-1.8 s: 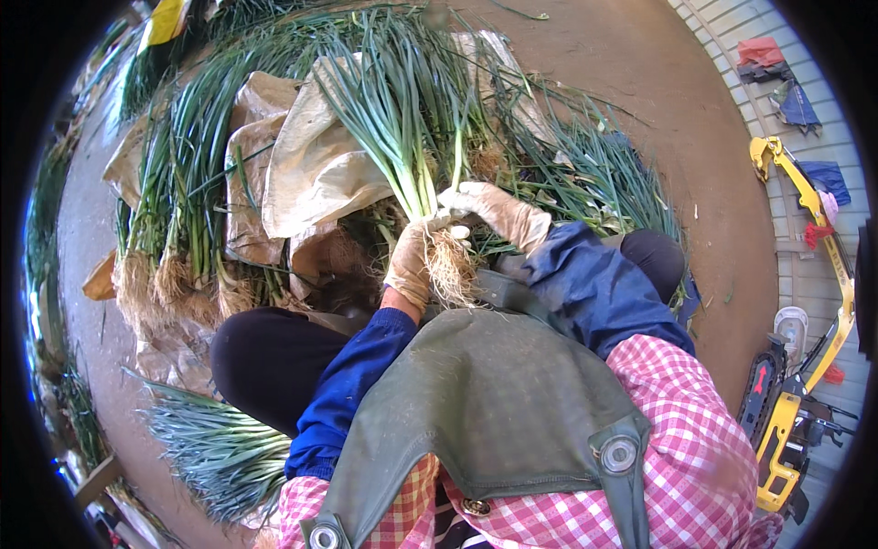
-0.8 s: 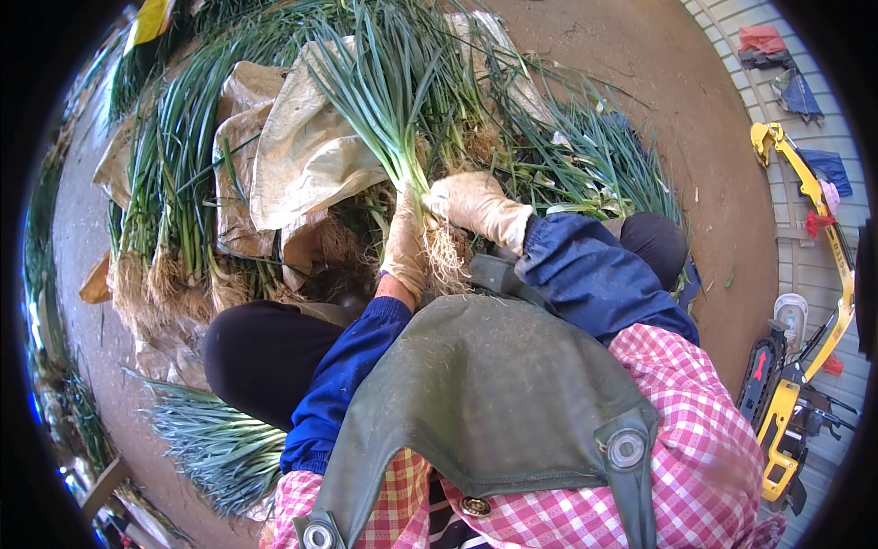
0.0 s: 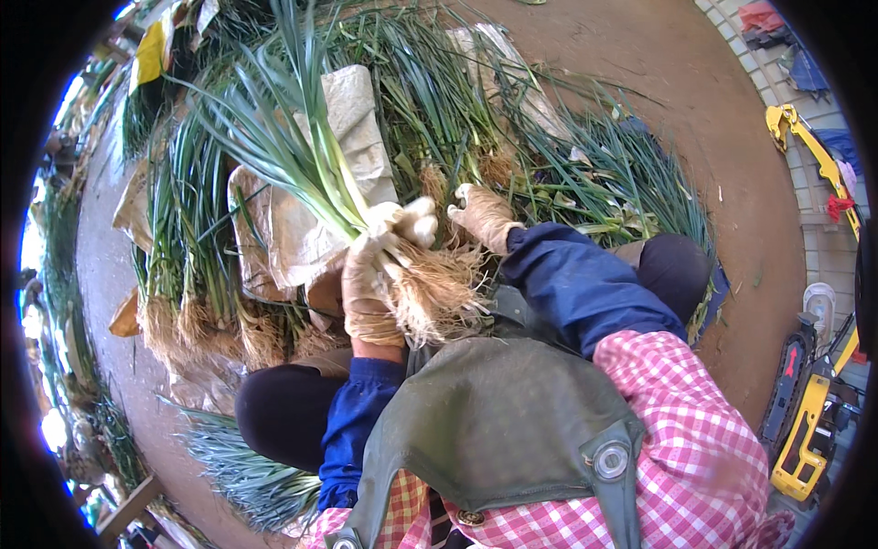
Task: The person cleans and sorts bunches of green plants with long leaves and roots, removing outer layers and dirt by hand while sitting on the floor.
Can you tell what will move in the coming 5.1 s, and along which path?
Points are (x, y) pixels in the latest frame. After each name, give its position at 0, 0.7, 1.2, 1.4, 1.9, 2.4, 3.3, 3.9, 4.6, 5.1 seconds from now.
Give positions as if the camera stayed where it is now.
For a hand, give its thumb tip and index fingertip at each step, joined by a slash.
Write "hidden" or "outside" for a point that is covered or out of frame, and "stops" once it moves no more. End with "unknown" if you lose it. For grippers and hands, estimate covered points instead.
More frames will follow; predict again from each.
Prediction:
bunch of peeled green onions: (343, 203) (349, 202) (337, 210) (354, 201) (321, 207) (296, 232) (269, 196) (220, 186) (203, 181) (163, 239)
beige woven sack: (329, 192) (329, 192) (329, 192) (329, 192) (329, 192) (329, 192) (327, 163) (301, 170) (284, 167) (263, 188)
handful of unpeeled green onions: (453, 151) (450, 149) (473, 101) (488, 106) (506, 144) stops
handful of unpeeled green onions: hidden hidden hidden hidden hidden hidden (402, 178) (386, 191) (396, 175) (452, 83)
left hand: (373, 235)/(388, 215) (400, 233)/(408, 220) (387, 224)/(396, 213) (397, 219)/(405, 208) (363, 225)/(372, 209) (343, 247)/(352, 230) (317, 211)/(315, 210) (224, 221)/(234, 218) (215, 231)/(221, 221) (180, 278)/(182, 267)
right hand: (444, 217)/(458, 204) (436, 205)/(451, 185) (512, 144)/(510, 140) (519, 160)/(521, 156) (417, 241)/(427, 218) (434, 232)/(441, 237) (418, 245)/(423, 228) (381, 240)/(410, 203) (409, 215)/(415, 209) (506, 154)/(503, 149)

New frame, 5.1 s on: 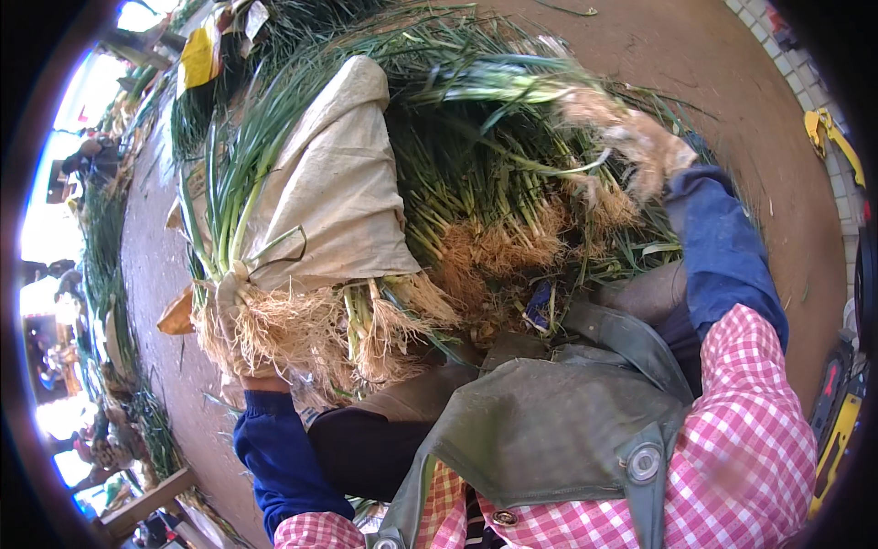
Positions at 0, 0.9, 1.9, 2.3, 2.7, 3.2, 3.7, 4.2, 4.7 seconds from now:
handful of unpeeled green onions: (528, 91) (550, 152) (550, 152) (550, 152) (550, 152) (550, 152) (550, 152) (550, 152) hidden
handful of unpeeled green onions: (442, 213) (442, 216) (548, 97) (633, 122) outside (570, 119) (573, 134) stops
handful of unpeeled green onions: hidden hidden hidden hidden (431, 251) (431, 251) (426, 247) (429, 230) (571, 112)
left hand: (240, 282)/(243, 270) (227, 290)/(227, 277) (238, 289)/(243, 276) (238, 296)/(241, 282) (253, 309)/(254, 293) (237, 281)/(236, 265) (235, 279)/(237, 273) (234, 289)/(236, 281) (249, 311)/(252, 301)
right hand: (589, 168)/(584, 162) (452, 248)/(447, 226) (601, 103)/(602, 99) (693, 123)/(693, 120) unknown

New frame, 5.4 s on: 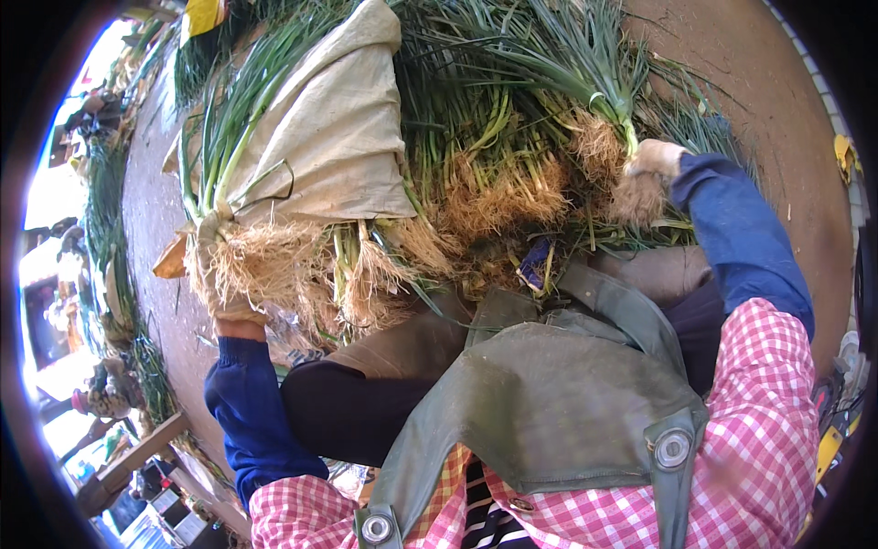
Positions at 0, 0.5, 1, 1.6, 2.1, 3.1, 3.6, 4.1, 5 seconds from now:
bunch of peeled green onions: (209, 178) (213, 184) (218, 173) (212, 196) (210, 200) (228, 176) (219, 183) (229, 172) (272, 200)
beige woven sack: (329, 137) (330, 152) (339, 152) (331, 160) (337, 153) (339, 140) (332, 138) (348, 129) (351, 118)
large clump of unpeeled green onions: hidden hidden (416, 161) (421, 163) (445, 98) (458, 123) stops
handful of unpeeled green onions: hidden hidden hidden hidden hidden (463, 64) (449, 79) (642, 34) hidden
left hand: (220, 221)/(225, 211) (221, 234)/(228, 226) (223, 236)/(230, 229) (225, 253)/(233, 245) (226, 237)/(234, 229) (225, 229)/(233, 218) (232, 214)/(248, 212) (250, 204)/(262, 207) (333, 211)/(350, 194)
right hand: (634, 171)/(640, 162) (431, 187)/(416, 181) (397, 201)/(389, 186) (433, 204)/(432, 199) (450, 159)/(443, 156) (501, 103)/(491, 60) (487, 83)/(496, 80) (754, 59)/(719, 6) (699, 66)/(662, 11)

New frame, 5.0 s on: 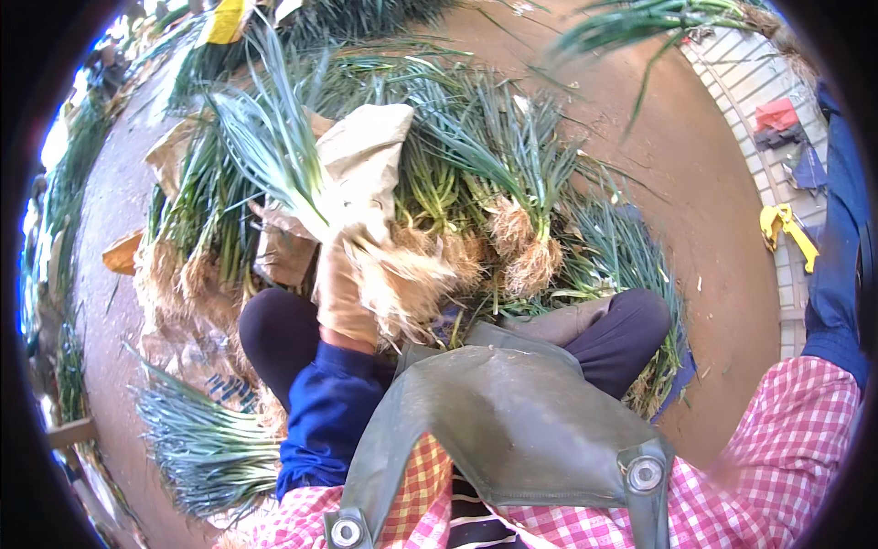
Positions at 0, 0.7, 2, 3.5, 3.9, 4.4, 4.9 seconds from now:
bunch of peeled green onions: (310, 203) (392, 225) (415, 220) (421, 232) (413, 234) (409, 238) (410, 243)
beige woven sack: (362, 172) (356, 231) stops
handful of unpeeled green onions: (700, 14) (469, 181) hidden hidden hidden hidden hidden
single green onion: hidden (480, 200) (465, 214) (469, 224) (465, 227) (456, 207) (456, 219)
left hand: (353, 224)/(363, 218) (449, 247)/(456, 249) (469, 260)/(473, 269) (462, 268)/(463, 269) (457, 269)/(459, 267) (448, 275)/(465, 266) (454, 268)/(459, 265)
right hand: (596, 168)/(579, 130) (491, 220)/(502, 214) (475, 281)/(471, 255) (483, 222)/(472, 232) (524, 218)/(506, 232) (475, 198)/(454, 202) (474, 217)/(483, 222)

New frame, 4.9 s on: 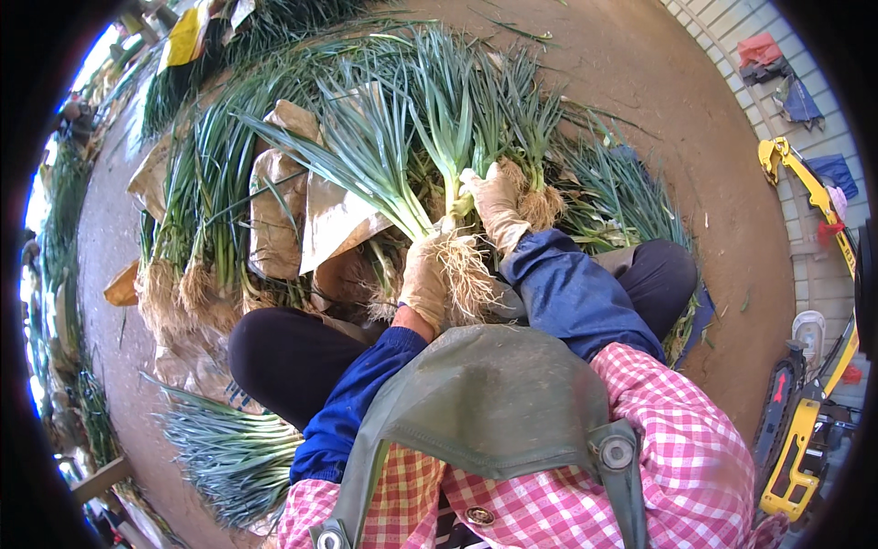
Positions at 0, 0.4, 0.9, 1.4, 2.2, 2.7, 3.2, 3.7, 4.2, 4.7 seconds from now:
bunch of peeled green onions: (401, 206) (411, 192) (407, 198) (404, 201) (414, 204) (417, 204) (414, 208) (408, 202) (416, 202) (422, 205)
single green onion: (451, 176) (481, 178) (461, 184) (454, 186) (462, 175) (464, 171) (463, 186) (467, 169) (465, 167) (447, 182)
loose green onion leaf: hidden (495, 171) (660, 123) hidden hidden hidden hidden hidden hidden hidden
left hand: (451, 225)/(457, 222) (463, 224)/(460, 215) (474, 225)/(465, 215) (446, 230)/(445, 226) (465, 243)/(459, 237) (468, 243)/(458, 233) (465, 241)/(451, 226) (465, 234)/(471, 221) (461, 229)/(468, 224) (466, 235)/(468, 233)
right hand: (466, 169)/(479, 173) (479, 190)/(462, 201) (711, 203)/(707, 207) (453, 218)/(454, 229) (450, 182)/(465, 184) (463, 190)/(451, 199) (612, 147)/(595, 152) (517, 177)/(504, 195) (459, 191)/(460, 188) (448, 216)/(451, 221)

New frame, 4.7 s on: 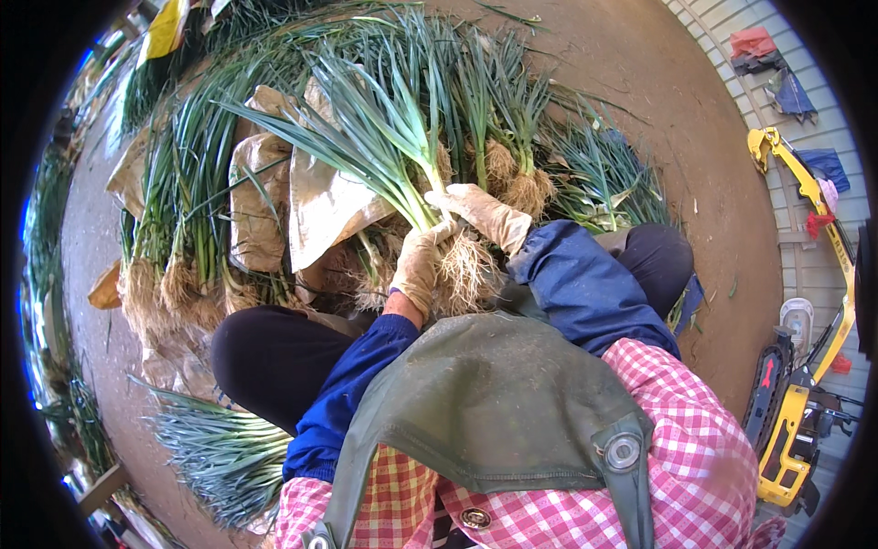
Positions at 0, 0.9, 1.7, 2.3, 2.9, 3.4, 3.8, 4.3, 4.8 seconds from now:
bunch of peeled green onions: (403, 192) (402, 194) (399, 190) (414, 187) (426, 195) (417, 187) (420, 185) (417, 187) (408, 183)
single green onion: (429, 167) (441, 163) (416, 177) (430, 176) (442, 184) (433, 175) (431, 173) (424, 175) (413, 172)
loose green onion leaf: hidden (457, 165) (355, 237) hidden hidden hidden hidden hidden hidden
left hand: (450, 223)/(452, 220) (449, 222)/(450, 212) (435, 205)/(448, 205) (455, 211)/(455, 210) (460, 221)/(458, 218) (452, 210)/(471, 205) (462, 214)/(465, 217) (458, 213)/(468, 213) (454, 205)/(466, 201)
right hand: (431, 203)/(434, 208) (469, 177)/(459, 185) (494, 240)/(485, 259) (488, 227)/(485, 234) (458, 252)/(459, 260) (458, 232)/(455, 237) (453, 264)/(461, 252) (447, 259)/(453, 253) (465, 240)/(470, 236)

